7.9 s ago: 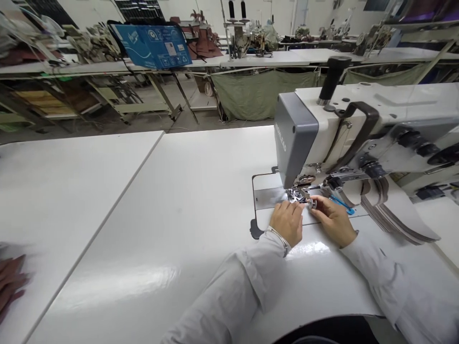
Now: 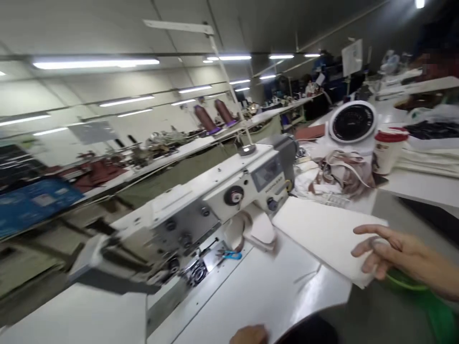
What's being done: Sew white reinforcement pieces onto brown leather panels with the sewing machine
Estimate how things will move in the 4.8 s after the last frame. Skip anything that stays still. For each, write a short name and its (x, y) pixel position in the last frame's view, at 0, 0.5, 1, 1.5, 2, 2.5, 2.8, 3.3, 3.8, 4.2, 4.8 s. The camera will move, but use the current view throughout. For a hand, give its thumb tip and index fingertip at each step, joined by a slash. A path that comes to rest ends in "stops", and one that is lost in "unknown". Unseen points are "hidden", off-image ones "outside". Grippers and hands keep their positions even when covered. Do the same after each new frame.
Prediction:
right hand: (374, 247)/(356, 237) (237, 200)/(249, 202) (233, 204)/(245, 206) (237, 255)/(242, 256) (234, 206)/(238, 201) (227, 205)/(239, 204) (244, 230)/(236, 234) (223, 232)/(228, 239) (235, 191)/(238, 201) (247, 203)/(253, 210) (233, 203)/(237, 209)

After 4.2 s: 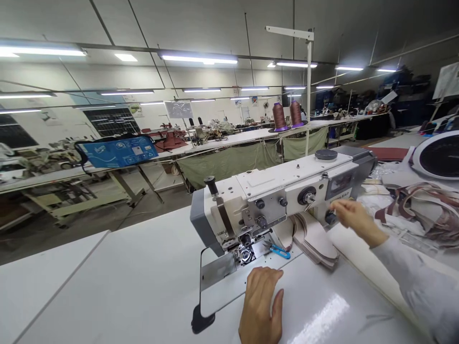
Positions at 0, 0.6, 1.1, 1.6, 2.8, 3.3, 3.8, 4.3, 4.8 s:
left hand: (276, 288)/(284, 276) (268, 292)/(276, 278) (258, 296)/(265, 282) (251, 295)/(258, 281) (315, 197)/(316, 197) (319, 198)/(320, 200) (312, 188)/(312, 189) (310, 202)/(307, 174) (312, 200)/(309, 177)
right hand: (327, 205)/(327, 214) (314, 200)/(312, 207) (307, 210)/(308, 217) (314, 210)/(317, 219) (316, 217)/(316, 226) (316, 217)/(315, 225) (323, 215)/(315, 212) (321, 217)/(313, 217) (322, 217)/(314, 218)

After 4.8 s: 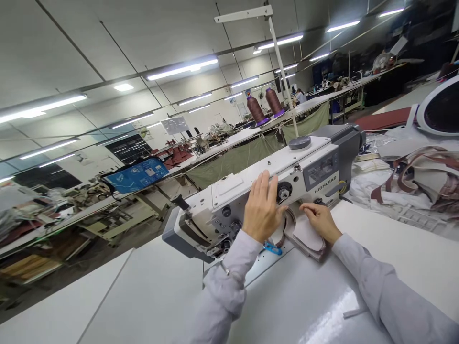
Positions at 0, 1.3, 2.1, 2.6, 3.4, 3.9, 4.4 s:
blue thread snips: (272, 248) (272, 248) (256, 257) (266, 251) (281, 242) (294, 256) (305, 268)
metal bobbin with brown thread: hidden hidden hidden hidden (344, 218) (293, 296) (206, 325)
left hand: (280, 199)/(272, 175) (217, 221)/(214, 206) (256, 266)/(253, 263) (275, 227)/(281, 225) (289, 242)/(291, 238) (293, 309)/(295, 286) (210, 323)/(223, 321)
right hand: (306, 210)/(300, 211) (306, 212)/(300, 212) (306, 212)/(300, 211) (316, 210)/(312, 213) (325, 205)/(321, 207) (289, 255)/(277, 269) outside

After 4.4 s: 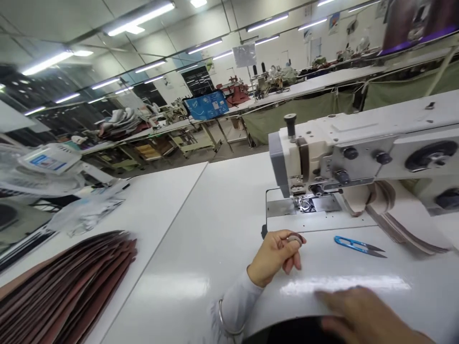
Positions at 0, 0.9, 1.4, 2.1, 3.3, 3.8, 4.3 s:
left hand: (304, 241)/(306, 245) (299, 218)/(302, 220) (298, 218)/(301, 220) (313, 226)/(321, 231) (277, 211)/(280, 215) (280, 204)/(279, 208) (265, 194)/(263, 199)
right hand: (323, 311)/(318, 303) (304, 206)/(309, 209) (311, 210)/(303, 208) (320, 212)/(304, 205) (306, 207)/(310, 210) unknown

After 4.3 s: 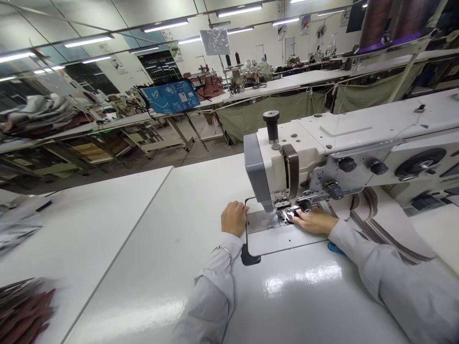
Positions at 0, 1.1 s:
left hand: (244, 205)/(243, 211) (218, 200)/(218, 205)
right hand: (297, 218)/(297, 219) (304, 298)/(302, 285)

